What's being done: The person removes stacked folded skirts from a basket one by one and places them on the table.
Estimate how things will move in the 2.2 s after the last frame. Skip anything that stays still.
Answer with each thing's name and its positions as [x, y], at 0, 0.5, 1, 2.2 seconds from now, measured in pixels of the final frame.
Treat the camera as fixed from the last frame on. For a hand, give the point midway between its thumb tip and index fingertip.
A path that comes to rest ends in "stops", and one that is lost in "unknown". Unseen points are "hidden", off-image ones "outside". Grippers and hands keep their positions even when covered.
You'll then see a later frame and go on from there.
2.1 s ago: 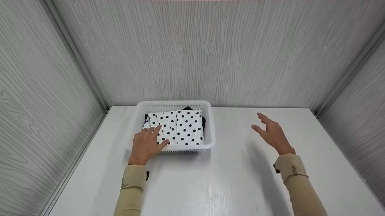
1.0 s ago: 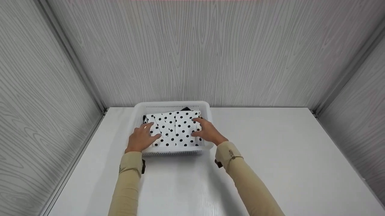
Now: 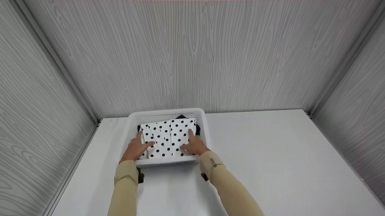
right hand: [183, 135] [184, 132] [183, 131] [188, 125]

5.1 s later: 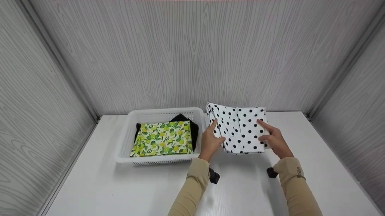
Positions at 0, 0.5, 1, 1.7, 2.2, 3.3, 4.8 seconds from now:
left hand: [216, 125] [219, 128] [219, 135] [215, 136] [217, 141] [225, 135] [180, 132]
right hand: [256, 127] [255, 130] [255, 132] [252, 132] [254, 127] [252, 124] [226, 117]

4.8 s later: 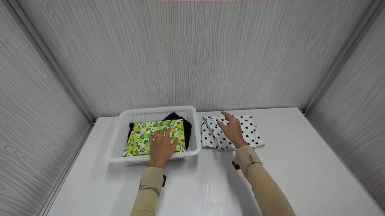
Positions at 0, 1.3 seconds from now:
left hand: [172, 130] [152, 131]
right hand: [217, 114] [196, 116]

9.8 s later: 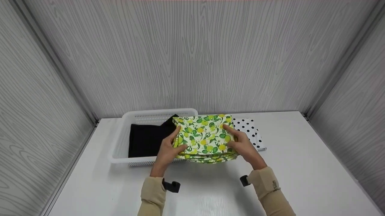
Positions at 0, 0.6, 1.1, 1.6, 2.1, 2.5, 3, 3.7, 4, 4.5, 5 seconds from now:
lemon-print folded skirt: [205, 137] [212, 143] [221, 146] [229, 151] [235, 155] [238, 160] [237, 166] [236, 173] stops
left hand: [182, 132] [190, 136] [198, 139] [206, 145] [212, 150] [215, 155] [215, 164] [212, 172] [210, 175] [204, 170] [182, 151]
right hand: [222, 132] [230, 137] [239, 141] [248, 146] [253, 151] [256, 155] [254, 161] [253, 167] [253, 170] [258, 162] [241, 148]

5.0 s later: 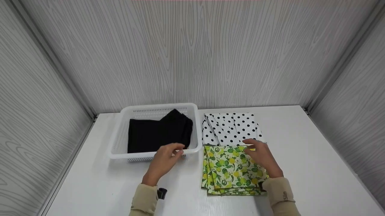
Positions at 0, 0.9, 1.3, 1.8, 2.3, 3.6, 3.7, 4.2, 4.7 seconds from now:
left hand: [182, 146] [153, 138] [147, 136] [143, 134] [143, 133] [138, 135] [139, 134] [140, 133] [146, 133]
right hand: [242, 143] [213, 128] [202, 126] [191, 125] [182, 126] [178, 132] [178, 132] [173, 129] [170, 133]

